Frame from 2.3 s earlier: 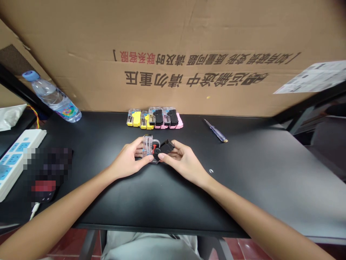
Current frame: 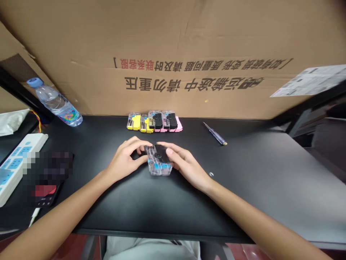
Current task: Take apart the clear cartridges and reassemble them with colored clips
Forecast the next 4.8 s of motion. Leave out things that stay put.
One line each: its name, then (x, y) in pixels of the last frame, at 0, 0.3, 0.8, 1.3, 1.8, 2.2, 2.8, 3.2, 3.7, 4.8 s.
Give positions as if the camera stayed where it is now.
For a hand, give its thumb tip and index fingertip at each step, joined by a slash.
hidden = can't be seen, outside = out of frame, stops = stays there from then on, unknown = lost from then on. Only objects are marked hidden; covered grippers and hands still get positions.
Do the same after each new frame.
clear plastic cartridge body with red trigger: (156, 164) (153, 139) (149, 136) (150, 140) (149, 134) (149, 134) (150, 134) (150, 134) (155, 140) (154, 139)
black plastic grip clip: (162, 153) (163, 145) (167, 141) (161, 146) (169, 139) (169, 140) (169, 139) (169, 140) (165, 146) (163, 146)
left hand: (150, 155)/(152, 147) (149, 149)/(146, 154) (146, 144)/(143, 152) (151, 151)/(148, 155) (143, 144)/(143, 149) (141, 142)/(141, 148) (143, 143)/(143, 149) (144, 144)/(145, 149) (149, 151)/(149, 153) (154, 154)/(151, 158)
right hand: (165, 150)/(156, 146) (163, 152)/(167, 158) (171, 144)/(171, 151) (165, 150)/(168, 153) (172, 143)/(174, 150) (172, 145)/(174, 149) (172, 144)/(173, 148) (171, 145)/(171, 148) (166, 151)/(168, 152) (159, 156)/(164, 160)

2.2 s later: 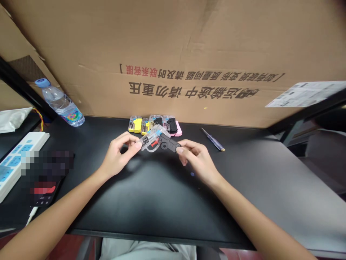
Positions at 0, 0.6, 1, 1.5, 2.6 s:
clear plastic cartridge body with red trigger: (151, 137) (151, 137) (152, 137) (155, 143) (155, 142)
black plastic grip clip: (170, 144) (170, 143) (169, 143) (165, 149) (163, 150)
left hand: (143, 145)/(142, 150) (144, 146)/(144, 151) (145, 147)/(146, 151) (150, 153)/(150, 155) (154, 157)/(151, 161)
right hand: (172, 149)/(174, 153) (172, 147)/(173, 152) (171, 149)/(171, 152) (166, 155)/(168, 155) (159, 159)/(164, 163)

